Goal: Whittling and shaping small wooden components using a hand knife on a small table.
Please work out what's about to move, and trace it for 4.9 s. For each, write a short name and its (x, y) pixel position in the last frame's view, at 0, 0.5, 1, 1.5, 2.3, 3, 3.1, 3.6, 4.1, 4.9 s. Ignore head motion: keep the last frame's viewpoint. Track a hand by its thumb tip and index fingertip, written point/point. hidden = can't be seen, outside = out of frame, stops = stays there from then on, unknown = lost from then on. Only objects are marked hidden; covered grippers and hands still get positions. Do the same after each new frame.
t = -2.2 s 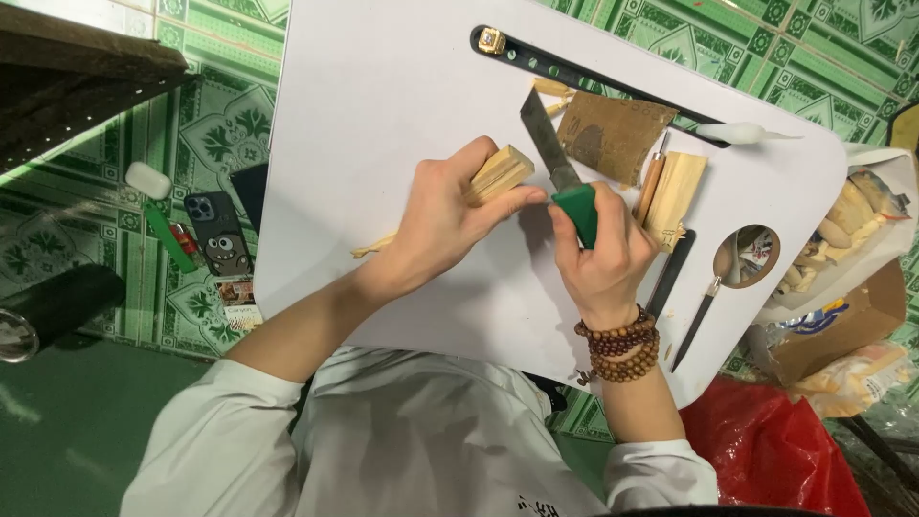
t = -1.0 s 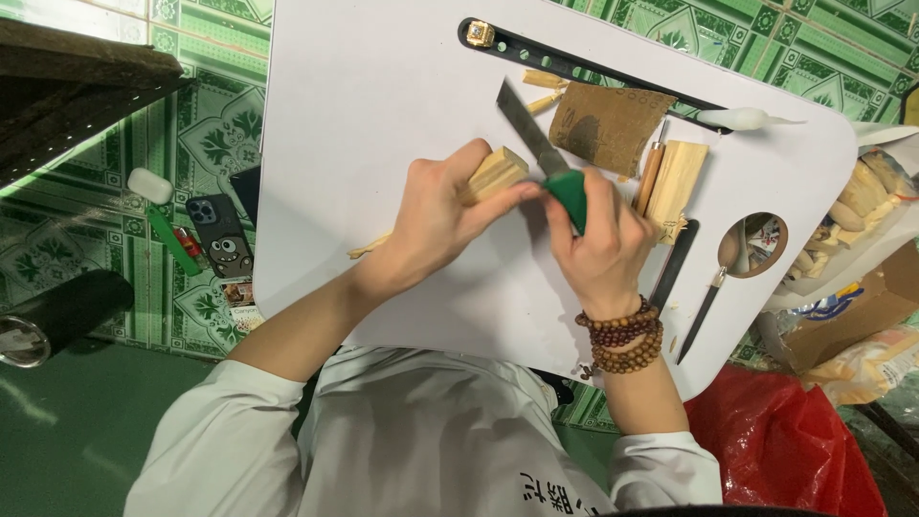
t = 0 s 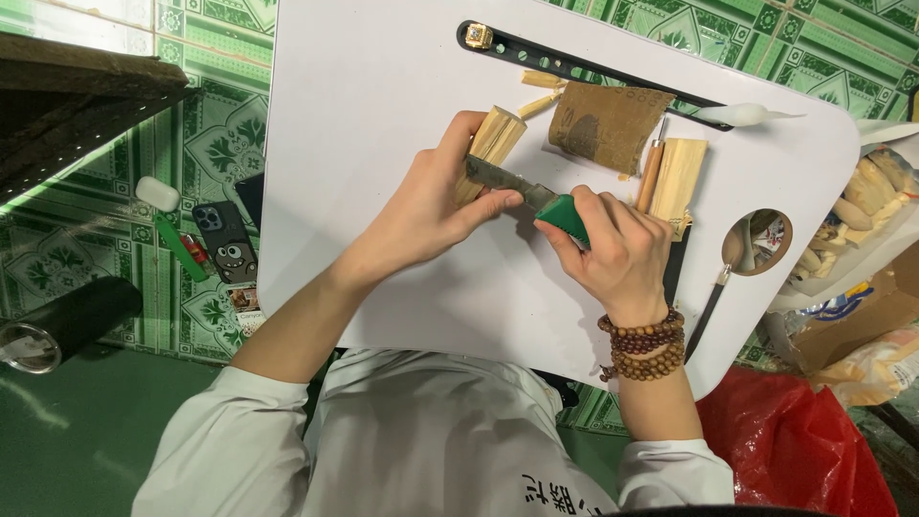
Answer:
green-handled knife: (531, 195) (538, 187) (537, 185) (536, 179) (530, 169) (560, 162) (540, 171) (531, 171) stops
pale wood block with a tapered end: (488, 152) (484, 158) (486, 165) (489, 169) (486, 160) (505, 161) (504, 164) (503, 172) (498, 172) (494, 166)
left hand: (519, 201)/(505, 139) (522, 192)/(503, 146) (519, 192)/(497, 157) (521, 190)/(493, 173) (534, 178)/(490, 166) (526, 176)/(519, 174) (527, 182)/(519, 171) (554, 214)/(523, 173) (540, 201)/(498, 179) (538, 206)/(491, 178)
right hand: (537, 224)/(574, 202) (537, 222)/(572, 194) (535, 218)/(573, 192) (535, 215)/(574, 187) (525, 203)/(567, 183) (554, 195)/(583, 181) (539, 207)/(577, 188) (525, 215)/(573, 193) (524, 208)/(572, 206) (539, 202)/(572, 210)

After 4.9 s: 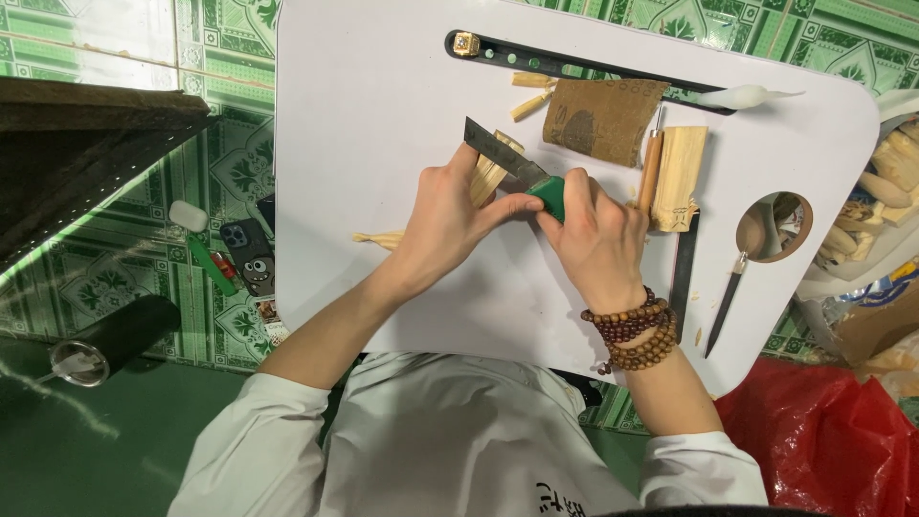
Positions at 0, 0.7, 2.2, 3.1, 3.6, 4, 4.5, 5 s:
green-handled knife: (526, 169) (524, 166) (519, 166) (512, 186) (517, 184) (517, 176) (543, 157) (513, 178)
left hand: (536, 205)/(488, 181) (536, 198)/(490, 166) (531, 195)/(486, 175) (523, 192)/(505, 149) (525, 202)/(507, 155) (529, 196)/(498, 163) stops
right hand: (540, 202)/(572, 207) (536, 201)/(571, 201) (527, 205)/(570, 198) (524, 207)/(571, 216) (525, 206)/(574, 218) (526, 199)/(571, 213) (544, 187)/(579, 201) (519, 195)/(572, 213)

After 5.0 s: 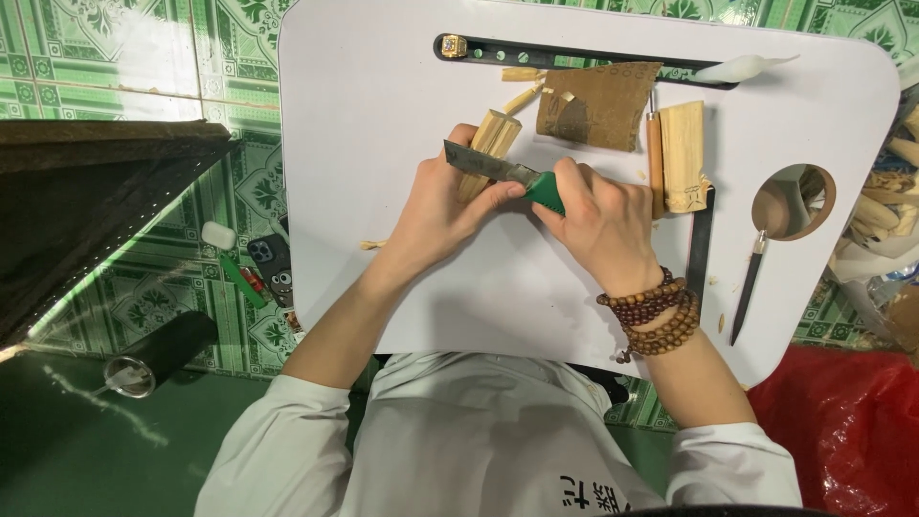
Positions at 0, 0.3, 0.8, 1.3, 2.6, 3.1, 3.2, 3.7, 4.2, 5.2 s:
green-handled knife: (513, 174) (520, 163) (554, 135) (535, 122) (570, 105) (543, 128) (543, 127) (553, 116) (585, 100) (555, 123)
pale wood block with a tapered end: (487, 152) (480, 158) (477, 136) (522, 99) (520, 100) (524, 88) (526, 91) (518, 107) (510, 102) (504, 111)
left hand: (525, 188)/(497, 156) (532, 178)/(496, 159) (516, 154)/(496, 148) (569, 131)/(542, 81) (501, 87)/(548, 88) (558, 142)/(548, 41) (559, 139)/(549, 46) (577, 132)/(554, 125) (518, 112)/(530, 103) (553, 135)/(520, 97)
right hand: (521, 190)/(574, 203) (526, 183)/(570, 200) (556, 170)/(586, 184) (567, 158)/(587, 161) (573, 126)/(592, 141) (557, 139)/(580, 157) (571, 136)/(583, 156) (583, 141)/(591, 144) (587, 119)/(603, 141) (572, 138)/(593, 152)

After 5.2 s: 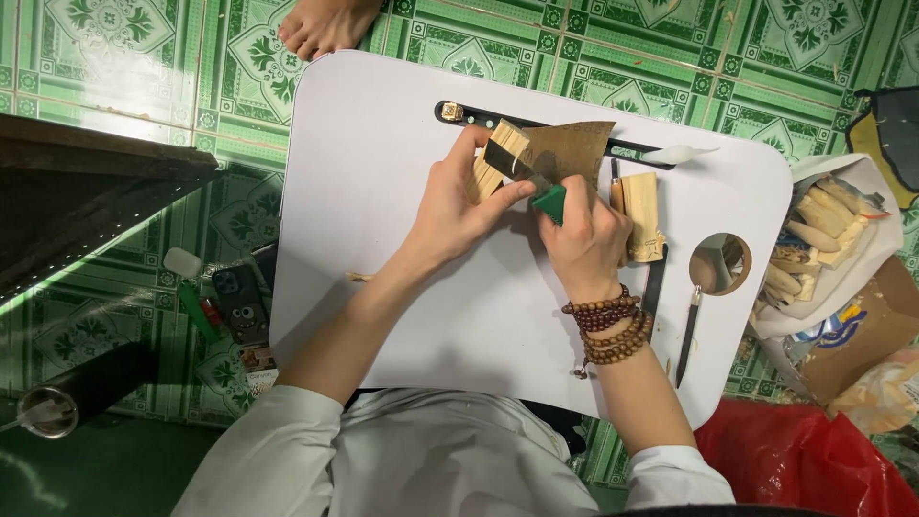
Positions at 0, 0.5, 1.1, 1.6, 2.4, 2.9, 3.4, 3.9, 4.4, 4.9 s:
green-handled knife: (531, 178) (565, 158) (552, 191) (519, 204) (505, 219) (537, 189) (517, 206) (495, 223) (502, 214) (537, 190)
pale wood block with a tapered end: (495, 159) (495, 156) (491, 169) (483, 173) (485, 175) (478, 177) (483, 168) (486, 164) (485, 165) (459, 164)
left hand: (534, 182)/(509, 150) (500, 150)/(512, 158) (479, 167)/(501, 153) (469, 200)/(492, 182) (498, 233)/(485, 201) (519, 216)/(481, 201) (462, 201)/(486, 176) (486, 240)/(486, 175) (496, 224)/(484, 200) (484, 235)/(466, 235)
right hand: (545, 192)/(562, 204) (561, 176)/(579, 190) (540, 224)/(568, 210) (518, 238)/(541, 222) (521, 235)/(541, 235) (547, 210)/(561, 219) (525, 229)/(546, 232) (511, 246)/(529, 247) (519, 235)/(535, 242) (548, 213)/(568, 229)

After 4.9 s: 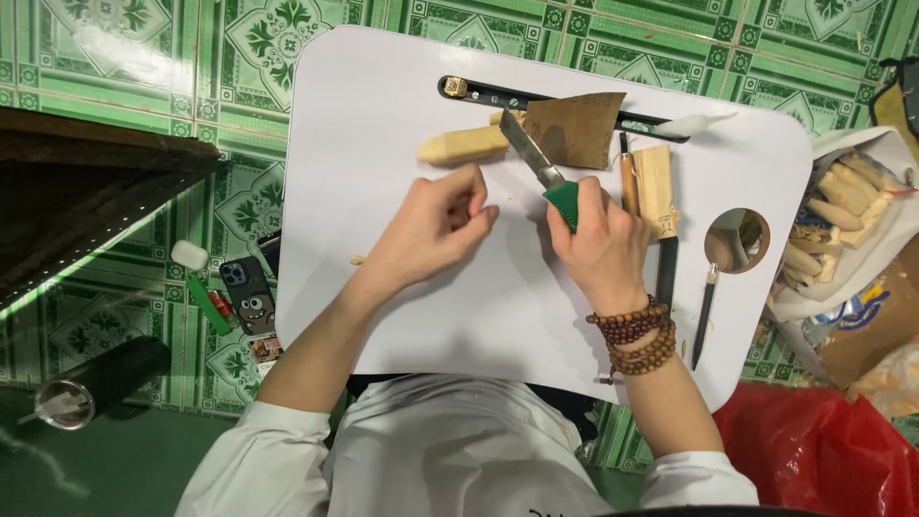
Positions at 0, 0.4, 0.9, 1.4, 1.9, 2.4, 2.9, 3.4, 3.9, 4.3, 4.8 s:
green-handled knife: (546, 171) (547, 174) (540, 176) (504, 201) (512, 197) (529, 179) (593, 152) (511, 200) (519, 192) (535, 176) (544, 169)
pale wood block with a tapered end: (464, 145) (473, 151) (477, 149) (491, 150) (499, 155) (485, 168) (493, 146) (491, 142) (488, 157) (478, 162) (488, 156)
left hand: (491, 218)/(472, 218) (476, 179)/(463, 132) (473, 181)/(494, 142) (495, 206)/(502, 129) (516, 194)/(515, 139) (538, 192)/(514, 167) (488, 167)/(493, 171) (492, 196)/(502, 161) (509, 201)/(493, 174) (516, 182)/(473, 185) (471, 165)/(491, 178)
right hand: (557, 195)/(579, 211) (556, 201)/(578, 217) (537, 206)/(564, 203) (505, 232)/(529, 207) (514, 222)/(541, 202) (523, 207)/(557, 187) (577, 187)/(599, 176) (517, 224)/(537, 205) (517, 217)/(546, 195) (528, 203)/(561, 183) (538, 199)/(567, 181)

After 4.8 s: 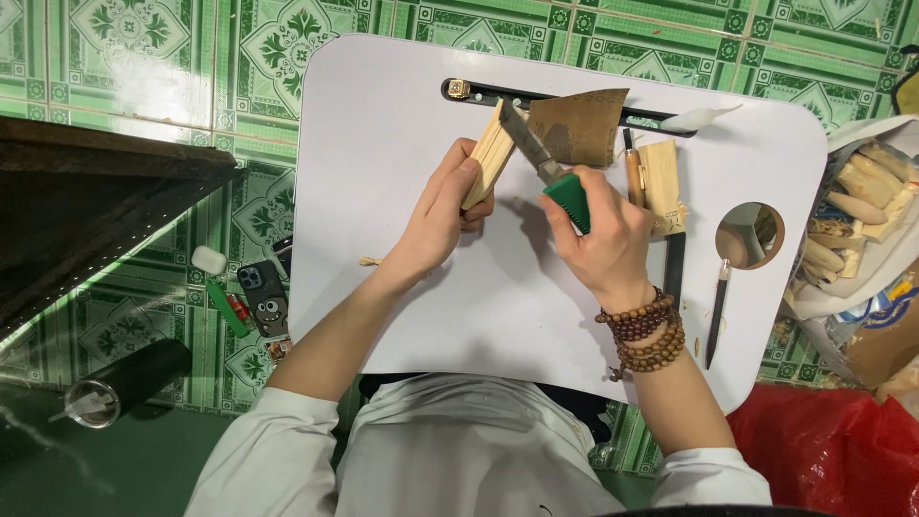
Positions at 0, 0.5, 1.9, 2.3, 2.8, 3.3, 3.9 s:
green-handled knife: (546, 167) (506, 210) (584, 148) (528, 190) (524, 191) (590, 145) (524, 194)
pale wood block with a tapered end: (488, 155) (484, 148) (524, 185) (493, 147) (492, 152) (492, 156) (503, 166)
left hand: (471, 165)/(492, 176) (459, 160)/(486, 177) (501, 185)/(521, 206) (505, 192)/(498, 149) (515, 189)/(491, 159) (511, 181)/(492, 176) (513, 206)/(522, 145)
right hand: (541, 197)/(569, 178) (512, 232)/(533, 209) (579, 183)/(606, 159) (535, 226)/(551, 193) (525, 218)/(553, 192) (576, 178)/(608, 157) (532, 226)/(551, 194)

